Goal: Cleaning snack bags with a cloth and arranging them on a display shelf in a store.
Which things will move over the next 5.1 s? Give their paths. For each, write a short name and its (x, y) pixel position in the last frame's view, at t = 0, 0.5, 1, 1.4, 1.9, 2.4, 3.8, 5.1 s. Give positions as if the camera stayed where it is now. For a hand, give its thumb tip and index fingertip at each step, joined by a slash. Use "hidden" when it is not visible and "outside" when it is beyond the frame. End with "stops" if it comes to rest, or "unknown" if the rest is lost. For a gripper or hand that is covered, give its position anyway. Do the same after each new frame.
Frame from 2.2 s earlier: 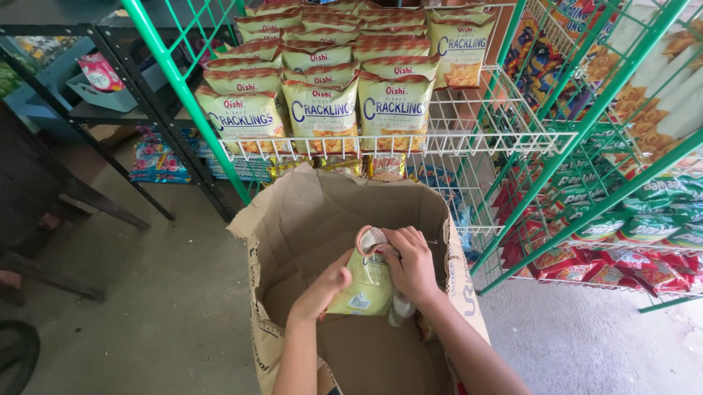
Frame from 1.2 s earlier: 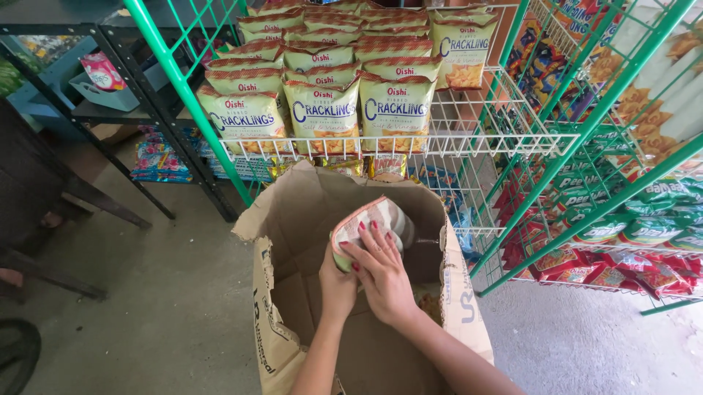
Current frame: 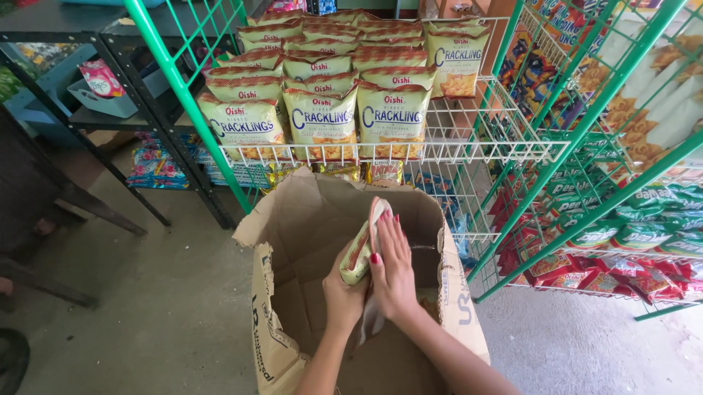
pale green Oishi Cracklings snack bag: (356, 257) (348, 245) (354, 244) (367, 255) (356, 263) (351, 262) (341, 257) (377, 246)
beige cleaning cloth: (377, 247) (375, 239) (377, 236) (385, 240) (391, 298) (396, 257) (378, 282) (366, 315)
left hand: (371, 272)/(359, 242) (355, 267)/(345, 237) (360, 266)/(351, 238) (373, 276)/(361, 244) (342, 259)/(335, 248) (335, 244)/(334, 247) (310, 260)/(324, 255) (366, 302)/(359, 238)
right hand: (372, 256)/(376, 221) (356, 294)/(346, 270) (345, 292)/(353, 249) (386, 247)/(386, 218) (385, 228)/(376, 230) (417, 221)/(405, 219) (384, 226)/(374, 226) (397, 248)/(382, 229)

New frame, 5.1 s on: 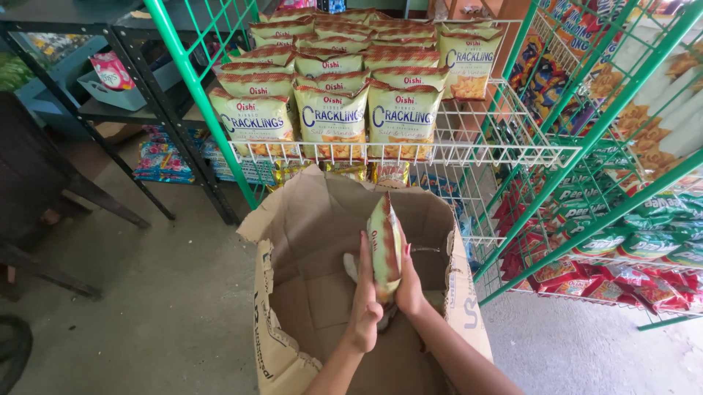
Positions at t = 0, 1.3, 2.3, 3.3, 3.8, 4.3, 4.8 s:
pale green Oishi Cracklings snack bag: (384, 248) (364, 266) (363, 264) (375, 258) (361, 270) (358, 272) (356, 277)
left hand: (375, 305)/(368, 239) (348, 245)/(347, 242) (346, 247)/(341, 251) (343, 248)/(339, 245) (342, 248)/(341, 246) (343, 249)/(340, 248) (343, 248)/(342, 251)
right hand: (404, 251)/(389, 230) (383, 250)/(360, 259) (385, 241)/(385, 246) (403, 233)/(395, 244) (386, 246)/(378, 244) (382, 246)/(377, 243) (379, 245)/(381, 253)

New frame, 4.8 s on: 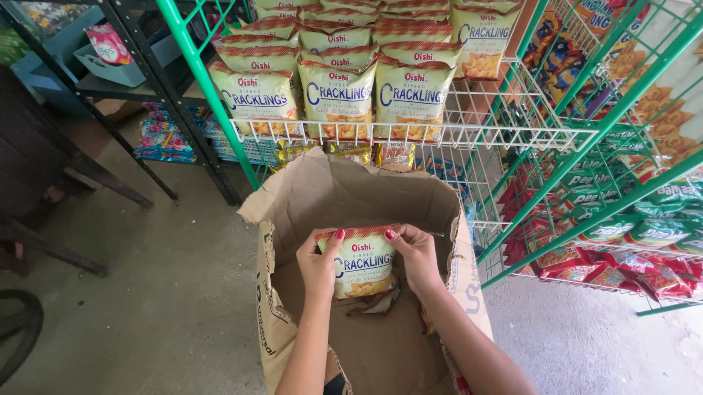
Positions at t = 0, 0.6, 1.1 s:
pale green Oishi Cracklings snack bag: (359, 262) (374, 273) (410, 218)
left hand: (346, 233)/(345, 236) (350, 237)/(348, 238) (378, 176)/(377, 173)
right hand: (383, 230)/(384, 238) (411, 221)/(399, 235) (425, 240)/(440, 203)

